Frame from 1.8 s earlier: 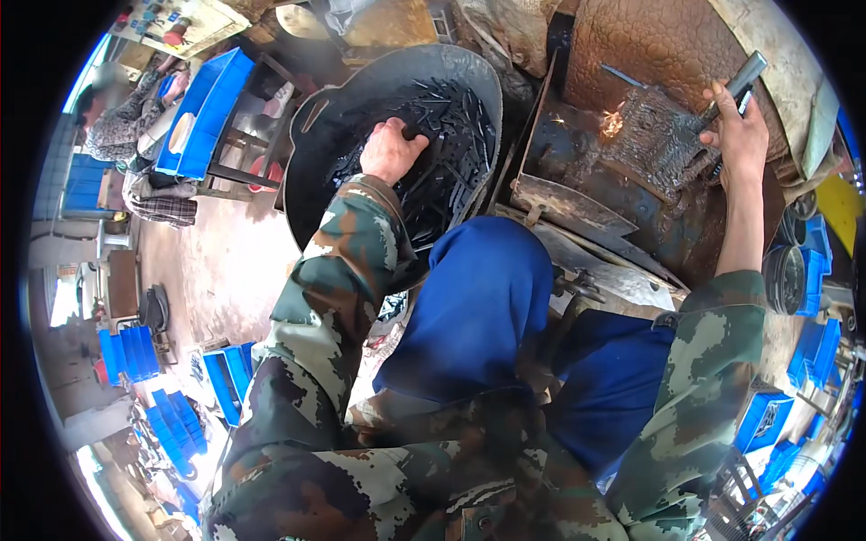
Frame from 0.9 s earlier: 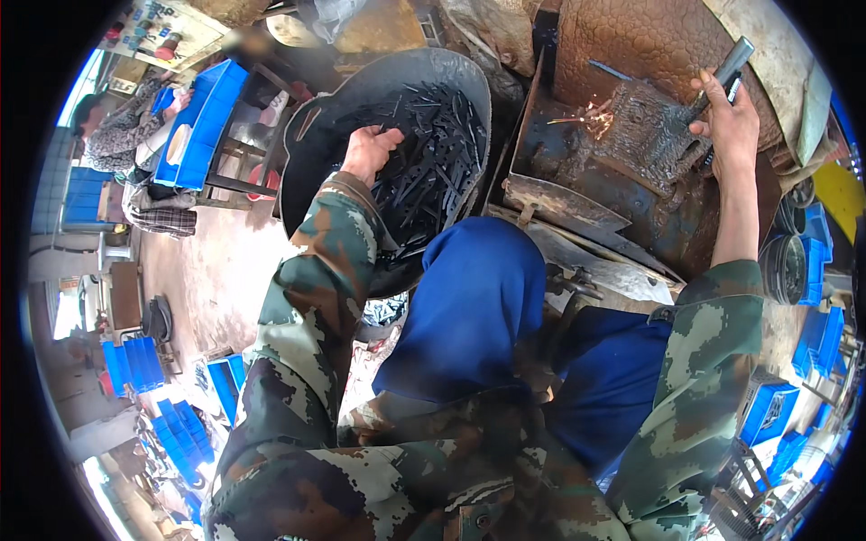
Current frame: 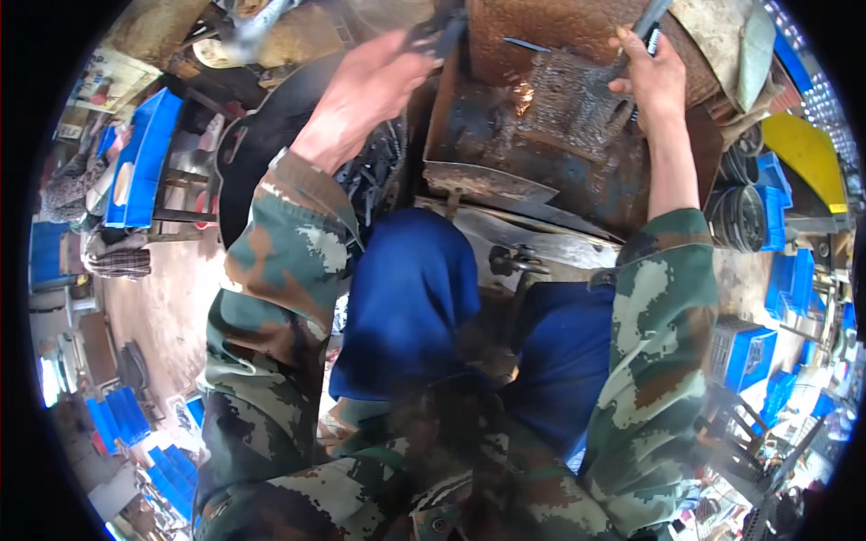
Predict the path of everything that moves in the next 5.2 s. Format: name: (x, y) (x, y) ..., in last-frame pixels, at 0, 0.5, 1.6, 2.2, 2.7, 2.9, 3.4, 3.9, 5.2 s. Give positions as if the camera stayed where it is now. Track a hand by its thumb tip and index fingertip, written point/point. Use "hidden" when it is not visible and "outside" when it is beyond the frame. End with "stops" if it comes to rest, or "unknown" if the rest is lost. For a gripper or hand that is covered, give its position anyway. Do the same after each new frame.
rusty hinged clamp with steel lever handle: (595, 89) (600, 95) (614, 84) (605, 97) (600, 98) (593, 96) (576, 189) (571, 198) (571, 198)
bunch of dark metal blade blanks: (436, 37) (600, 37) (603, 48) (586, 35) (565, 24) (550, 17) (567, 80) (549, 103) (555, 117)
bunch of ground metal blade blanks: (651, 51) (648, 50) (664, 55) (657, 52) (647, 50) (649, 61) (649, 118) (642, 179) (675, 182)
left hand: (426, 58)/(428, 61) (599, 53)/(585, 74) (598, 66)/(589, 78) (581, 55)/(571, 61) (572, 43)/(558, 48) (560, 32)/(548, 40) (564, 96)/(549, 95) (533, 113)/(531, 107) (540, 125)/(544, 125)
right hand: (621, 32)/(621, 33) (622, 35)/(622, 38) (636, 40)/(637, 46) (624, 33)/(629, 40) (617, 32)/(623, 37) (620, 42)/(623, 43) (578, 257)/(572, 230) (618, 180)/(609, 175) (680, 158)/(657, 151)

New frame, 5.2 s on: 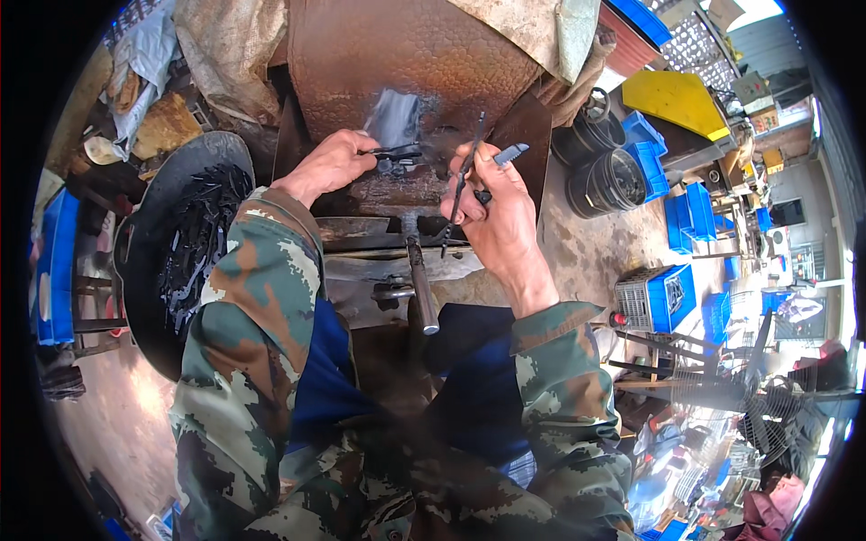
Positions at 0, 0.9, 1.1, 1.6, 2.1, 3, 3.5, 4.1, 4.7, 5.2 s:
rusty hinged clamp with steel lever handle: (409, 220) (409, 220) (409, 220) (409, 219) (413, 158) (422, 123) (422, 111) (418, 117) stops
bunch of dark metal blade blanks: (386, 150) (360, 125) (359, 124) (364, 119) (370, 88) (370, 74) (135, 223) (173, 255) (149, 280) (165, 246)
bunch of ground metal blade blanks: (490, 172) (481, 216) (484, 214) (479, 166) (472, 118) (461, 64) (468, 59) stops
left hand: (372, 162)/(378, 161) (350, 136)/(344, 133) (351, 136)/(345, 129) (351, 129)/(341, 122) (362, 102)/(359, 100) (365, 90)/(366, 93) (147, 224)/(144, 233) (177, 270)/(172, 249) (147, 301)/(145, 294) (173, 250)/(160, 250)
right hand: (488, 149)/(465, 151) (479, 175)/(462, 179) (459, 201)/(454, 211) (435, 285)/(410, 258) (434, 107)/(438, 101) (432, 57)/(444, 65) (434, 53)/(442, 55) stops

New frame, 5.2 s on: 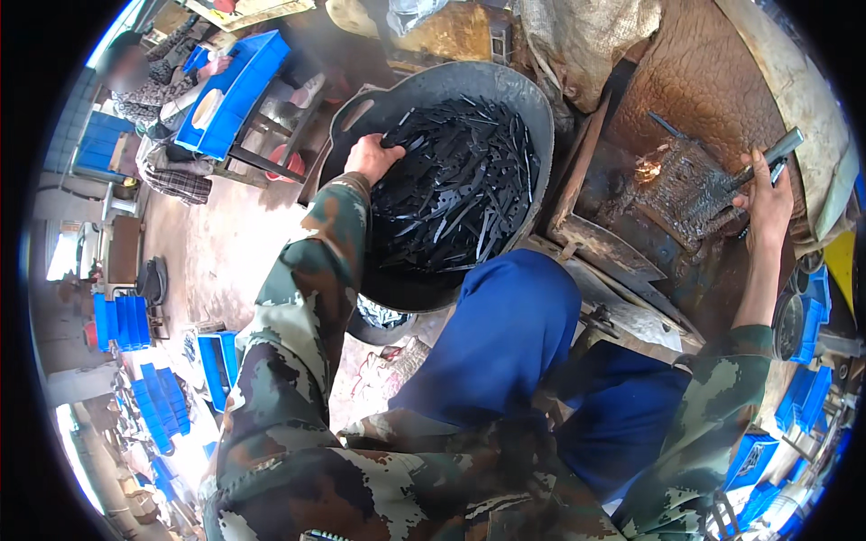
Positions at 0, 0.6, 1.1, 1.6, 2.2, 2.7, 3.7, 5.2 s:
rusty hinged clamp with steel lever handle: (708, 189) (709, 194) (713, 189) (711, 190) (710, 189) (711, 191) (709, 190) (688, 170)
bunch of dark metal blade blanks: (392, 139) (402, 140) (411, 150) (385, 135) (498, 178) (448, 166) (382, 154) (760, 165)
left hand: (401, 149)/(383, 139) (406, 154)/(390, 139) (405, 161)/(395, 142) (382, 150)/(373, 140) (478, 180)/(502, 159) (430, 241)/(476, 190) (380, 167)/(367, 153) (763, 185)/(757, 194)

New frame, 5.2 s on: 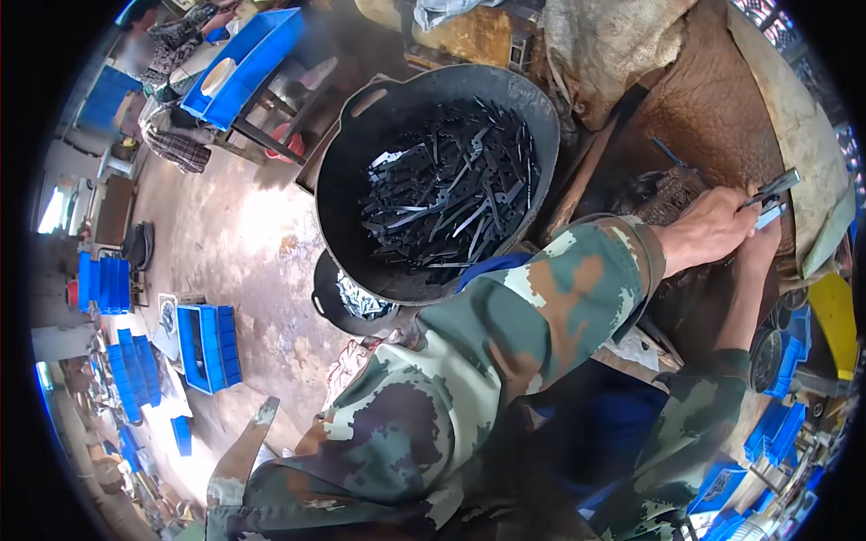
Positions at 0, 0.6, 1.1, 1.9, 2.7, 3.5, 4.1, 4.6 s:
rusty hinged clamp with steel lever handle: (683, 197) (701, 257) (651, 307) (656, 307) (656, 307) (656, 307) (655, 306) (681, 266)
bunch of dark metal blade blanks: (755, 200) (744, 189) (707, 220) (711, 224) (667, 226) (678, 220) (670, 188) (710, 177)
bunch of ground metal blade blanks: (767, 218) (765, 257) (649, 361) (745, 290) (739, 317) (718, 347) (735, 317) (749, 290)
single steel blade blank: hidden hidden hidden (724, 251) (721, 299) hidden hidden hidden
left hand: (755, 218)/(749, 226) (737, 207)/(723, 209) (690, 229)/(683, 219) (704, 244)/(696, 252) (651, 228)/(642, 229) (664, 221)/(655, 214) (663, 194)/(652, 186) (697, 187)/(689, 186)
right hand: (753, 196)/(751, 188) (744, 232)/(744, 227) (648, 359)/(646, 336) (734, 271)/(730, 260) (736, 295)/(726, 289) (742, 316)/(730, 321) (642, 371)/(639, 340) (739, 251)/(743, 243)

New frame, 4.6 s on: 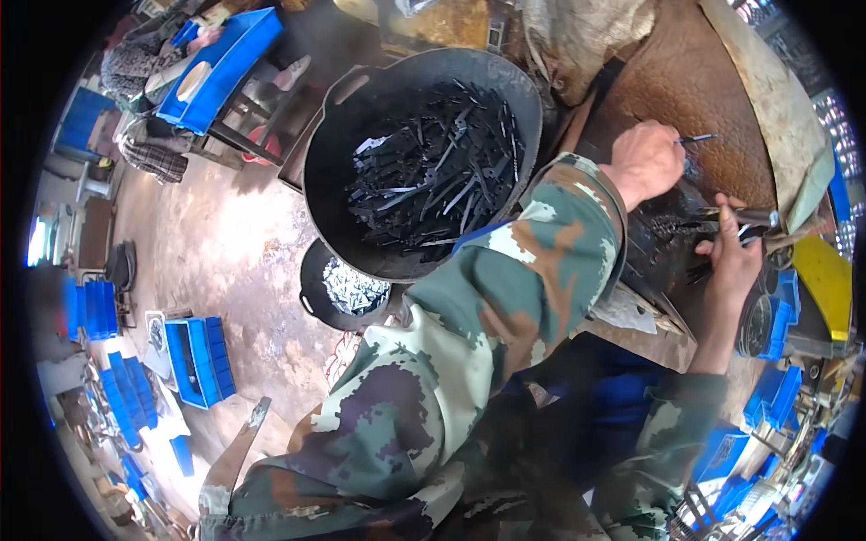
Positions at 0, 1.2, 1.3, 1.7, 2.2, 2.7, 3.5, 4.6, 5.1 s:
rusty hinged clamp with steel lever handle: (670, 226) (685, 182) (684, 182) (687, 182) (685, 182) (685, 181) (686, 182) (686, 184) (686, 204)
bunch of dark metal blade blanks: (690, 141) (438, 81) (408, 103) (405, 122) (403, 116) (423, 143) (415, 143) (636, 143) (722, 166)
bunch of ground metal blade blanks: (737, 243) (750, 168) stops
left hand: (678, 150)/(671, 150) (446, 94)/(431, 96) (420, 109)/(401, 109) (407, 123)/(384, 118) (399, 133)/(402, 133) (424, 153)/(431, 156) (415, 154)/(422, 160) (622, 160)/(614, 164) (702, 176)/(697, 175)
right hand: (725, 207)/(728, 200) (733, 146)/(729, 147) stops

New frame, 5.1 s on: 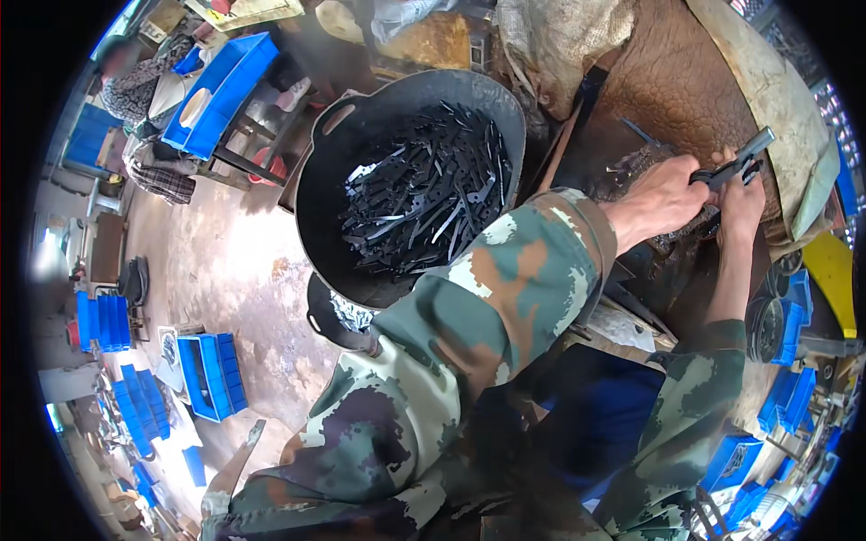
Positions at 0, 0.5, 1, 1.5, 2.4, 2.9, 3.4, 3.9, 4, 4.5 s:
rusty hinged clamp with steel lever handle: (683, 216) (673, 208) (679, 190) (675, 265) (639, 285) stops
bunch of dark metal blade blanks: (717, 174) (706, 180) (729, 172) (699, 161) (642, 193) (692, 207) (649, 202) (647, 212) (650, 215) (669, 187)
bunch of ground metal blade blanks: (750, 174) (752, 177) (744, 222) (727, 278) (703, 277) (719, 265) (721, 278) (715, 305) (714, 307) (710, 311)
single steel blade blank: hidden hidden hidden hidden hidden (703, 231) (692, 260) (710, 270) (711, 273) hidden
left hand: (695, 187)/(691, 186) (696, 198)/(686, 193) (714, 186)/(711, 179) (690, 180)/(682, 171) (630, 202)/(627, 189) (691, 225)/(682, 232) (635, 203)/(626, 209) (633, 211)/(634, 201) (637, 213)/(637, 198) (651, 192)/(646, 181)
right hand: (728, 152)/(724, 153) (731, 151)/(729, 153) (734, 153)/(731, 147) (694, 257)/(696, 244) (683, 271)/(676, 268) (715, 235)/(709, 230) (716, 253)/(705, 256) (740, 268)/(724, 269) (744, 270)/(727, 269) (694, 291)/(691, 294)

